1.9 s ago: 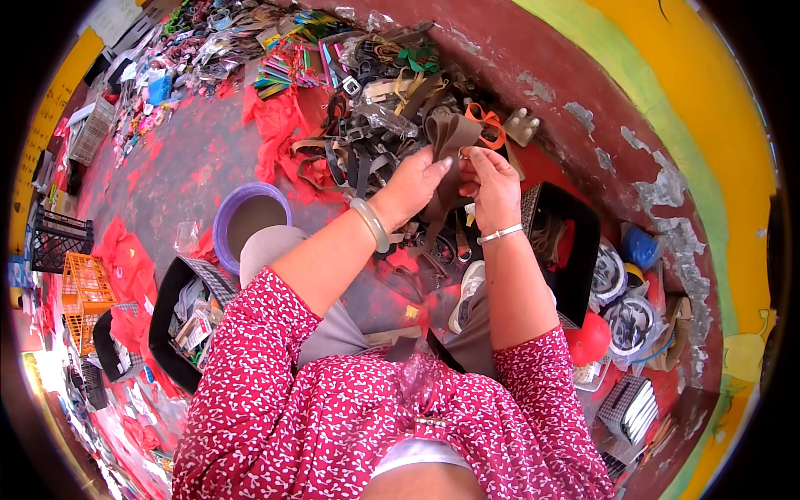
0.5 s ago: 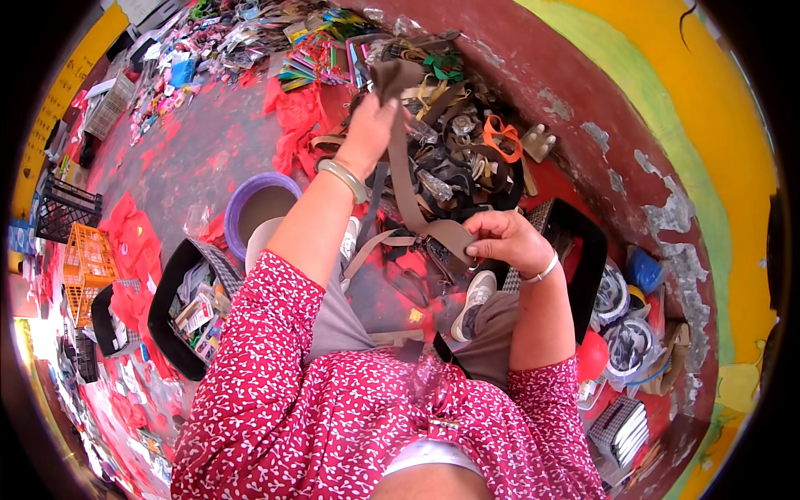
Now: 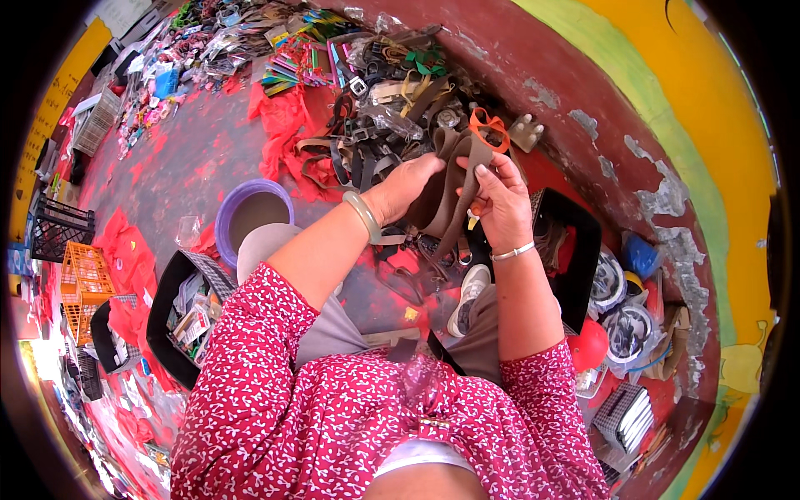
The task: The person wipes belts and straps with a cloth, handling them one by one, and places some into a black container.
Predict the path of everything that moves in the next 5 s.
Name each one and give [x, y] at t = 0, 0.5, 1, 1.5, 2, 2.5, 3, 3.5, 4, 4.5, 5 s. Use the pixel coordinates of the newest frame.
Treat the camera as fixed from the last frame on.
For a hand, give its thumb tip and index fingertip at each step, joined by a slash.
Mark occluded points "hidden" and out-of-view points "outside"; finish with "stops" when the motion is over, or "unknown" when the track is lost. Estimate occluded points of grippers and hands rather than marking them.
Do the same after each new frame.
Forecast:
brown strap: [452, 185] [461, 186] [464, 194] [449, 173] [444, 167] [499, 158] [576, 264] [507, 255] [518, 261] [508, 251] [502, 251]
left hand: [448, 166]/[462, 162] [444, 198]/[464, 173] [458, 213]/[479, 188] [458, 175]/[463, 161] [448, 159]/[451, 145] [461, 157]/[476, 152] [444, 183]/[448, 190] [442, 199]/[442, 205] [430, 210]/[433, 212] [429, 213]/[432, 214] [430, 217]/[433, 219]
right hand: [485, 167]/[481, 154] [488, 163]/[485, 162] [496, 157]/[498, 164] [476, 160]/[475, 156] [448, 173]/[440, 161] [503, 181]/[497, 159] [572, 270]/[575, 264] [509, 267]/[507, 269] [523, 272]/[522, 274] [506, 265]/[507, 259] [497, 269]/[504, 254]

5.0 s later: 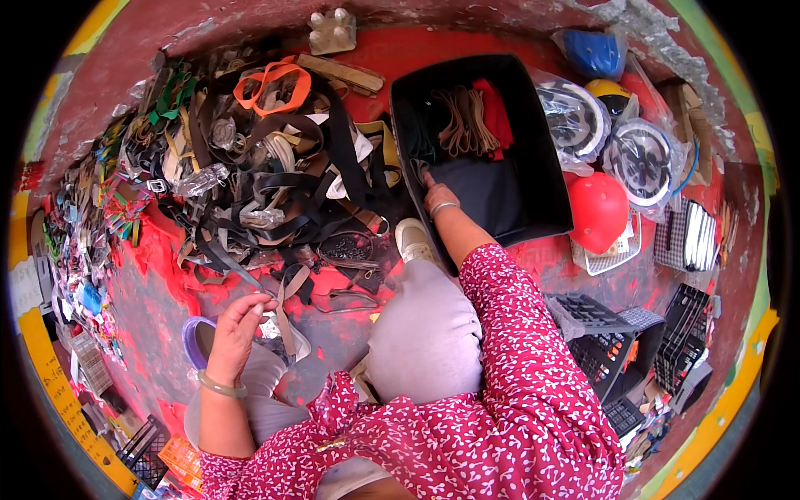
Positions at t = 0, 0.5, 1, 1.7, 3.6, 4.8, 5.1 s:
brown strap: [421, 174] [436, 179] [435, 178] [438, 181] hidden hidden hidden
black strap with metal ring: hidden hidden hidden hidden [242, 207] [217, 420] [229, 379]
left hand: [259, 307]/[268, 298] [256, 311]/[264, 300] [255, 311]/[264, 302] [256, 312]/[265, 302] [226, 343]/[233, 328] [208, 430]/[203, 397] [229, 402]/[218, 351]
right hand: [431, 199]/[428, 173] [447, 206]/[455, 193] [437, 208]/[446, 184] [445, 198]/[450, 198] [252, 216]/[246, 208] [590, 265]/[575, 237] [594, 310]/[592, 303]

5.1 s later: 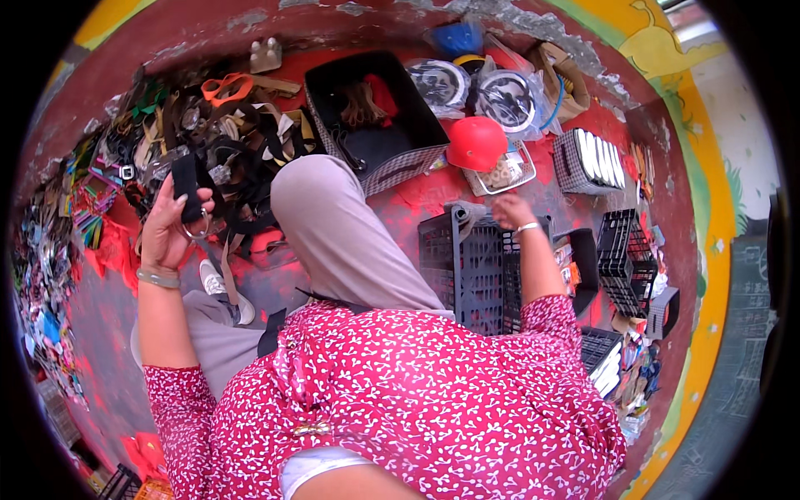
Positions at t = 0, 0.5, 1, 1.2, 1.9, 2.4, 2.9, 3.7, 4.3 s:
black strap with metal ring: [188, 185] [187, 173] [179, 245] [171, 271] [178, 293] [179, 278] [149, 331] [121, 373] [88, 294]
grey cloth: [472, 217] [473, 220] [294, 131] [176, 234] [219, 295] [222, 288] [193, 305] [182, 285] [260, 150]
left hand: [182, 200]/[187, 167] [192, 198]/[194, 158] [184, 260]/[189, 237] [176, 287]/[184, 278] [184, 303]/[180, 290] [183, 281]/[178, 269] [154, 332]/[144, 326] [93, 430]/[84, 422] unknown
right hand: [492, 198]/[489, 197] [497, 202]/[491, 203] [379, 83]/[345, 80] [192, 187]/[177, 189] [191, 288]/[186, 288] [194, 300]/[192, 298] [193, 331]/[194, 313] [204, 303]/[201, 267] [256, 159]/[262, 153]

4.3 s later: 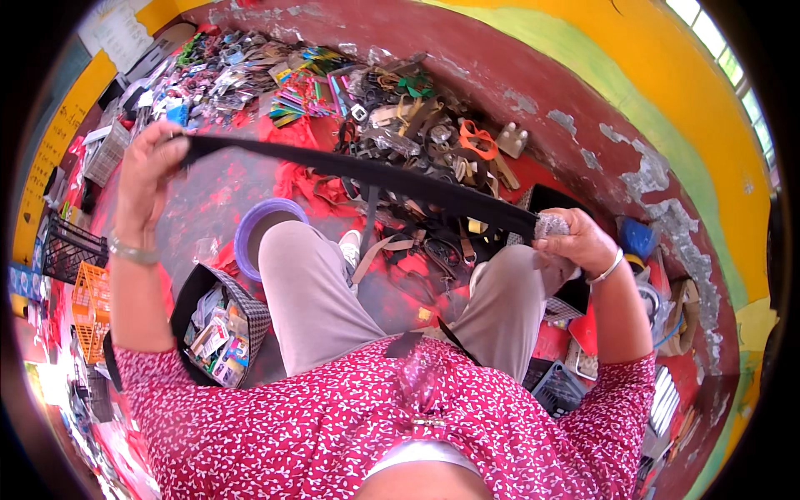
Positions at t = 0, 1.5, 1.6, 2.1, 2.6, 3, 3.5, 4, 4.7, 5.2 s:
black strap with metal ring: [369, 172] [398, 179] [393, 181] [380, 194] [353, 195] [347, 189] [391, 181] [400, 160] [400, 127] [423, 114]
grey cloth: [554, 244] [421, 236] [419, 237] [428, 266] [469, 297] [519, 278] [613, 290] [579, 257] [473, 162] [427, 154]
left hand: [182, 146]/[181, 140] [395, 168]/[414, 167] [387, 165]/[408, 166] [342, 147]/[366, 145] [244, 115]/[260, 107] [171, 111]/[182, 100] [168, 118]/[175, 104] [265, 92]/[290, 82] [395, 104]/[410, 102] [422, 117]/[436, 115]
right hand: [540, 243]/[539, 240] [410, 208]/[403, 204] [405, 209]/[399, 206] [411, 248]/[414, 252] [451, 292]/[450, 281] [505, 288]/[509, 278] [604, 292]/[607, 282] [591, 232]/[579, 228] [500, 120]/[479, 119] [433, 136]/[429, 120]

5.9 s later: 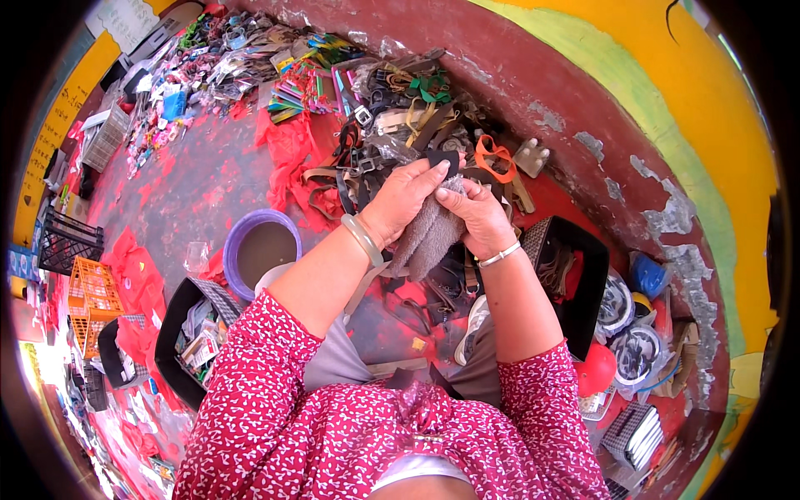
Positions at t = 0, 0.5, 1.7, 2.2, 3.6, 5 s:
black strap with metal ring: [441, 161] [438, 167] [426, 168] [427, 173] [467, 174] [383, 187]
grey cloth: [431, 229] [432, 232] [439, 231] [441, 234] [446, 225] [437, 269]
left hand: [444, 165]/[461, 163] [441, 163]/[456, 169] [422, 150]/[439, 153] [424, 149]/[436, 155] [431, 148]/[460, 183] [346, 114]/[369, 122]
right hand: [446, 188]/[440, 182] [436, 190]/[425, 185] [426, 196]/[422, 185] [428, 199]/[421, 195] [451, 185]/[442, 186] [423, 259]/[421, 260]

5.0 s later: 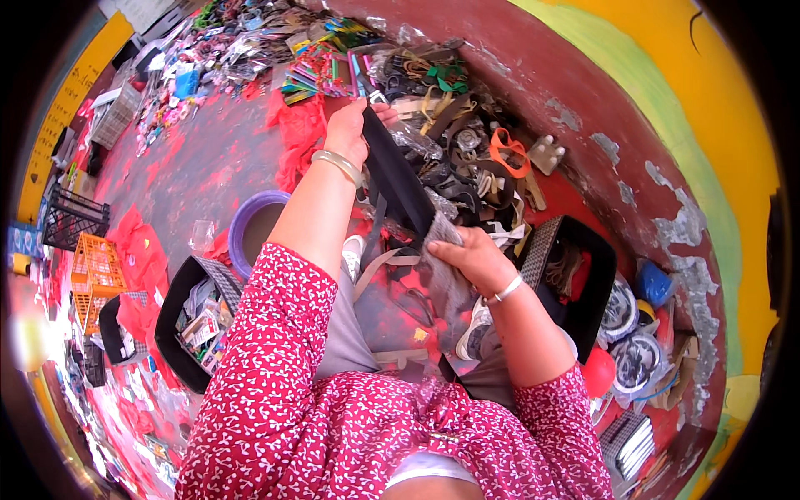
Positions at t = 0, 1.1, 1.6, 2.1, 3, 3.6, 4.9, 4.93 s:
black strap with metal ring: [396, 172] [426, 136] [401, 153] [413, 160] [421, 147] [432, 138] [468, 165] [467, 166]
grey cloth: [446, 260] [424, 196] [420, 229] [445, 262] [497, 241] [504, 178] [458, 219] [456, 218]
left hand: [362, 97]/[385, 106] [428, 121]/[443, 134] [384, 108]/[403, 114] [383, 98]/[406, 109] [407, 145]/[420, 138] [441, 131]/[444, 141] [473, 161]/[473, 159] [473, 163]/[474, 161]
right hand: [433, 249]/[430, 249] [426, 156]/[421, 155] [411, 197]/[408, 198] [442, 228]/[434, 230] [490, 196]/[479, 203] [550, 158]/[525, 144] [473, 173]/[468, 162] [472, 173]/[467, 163]

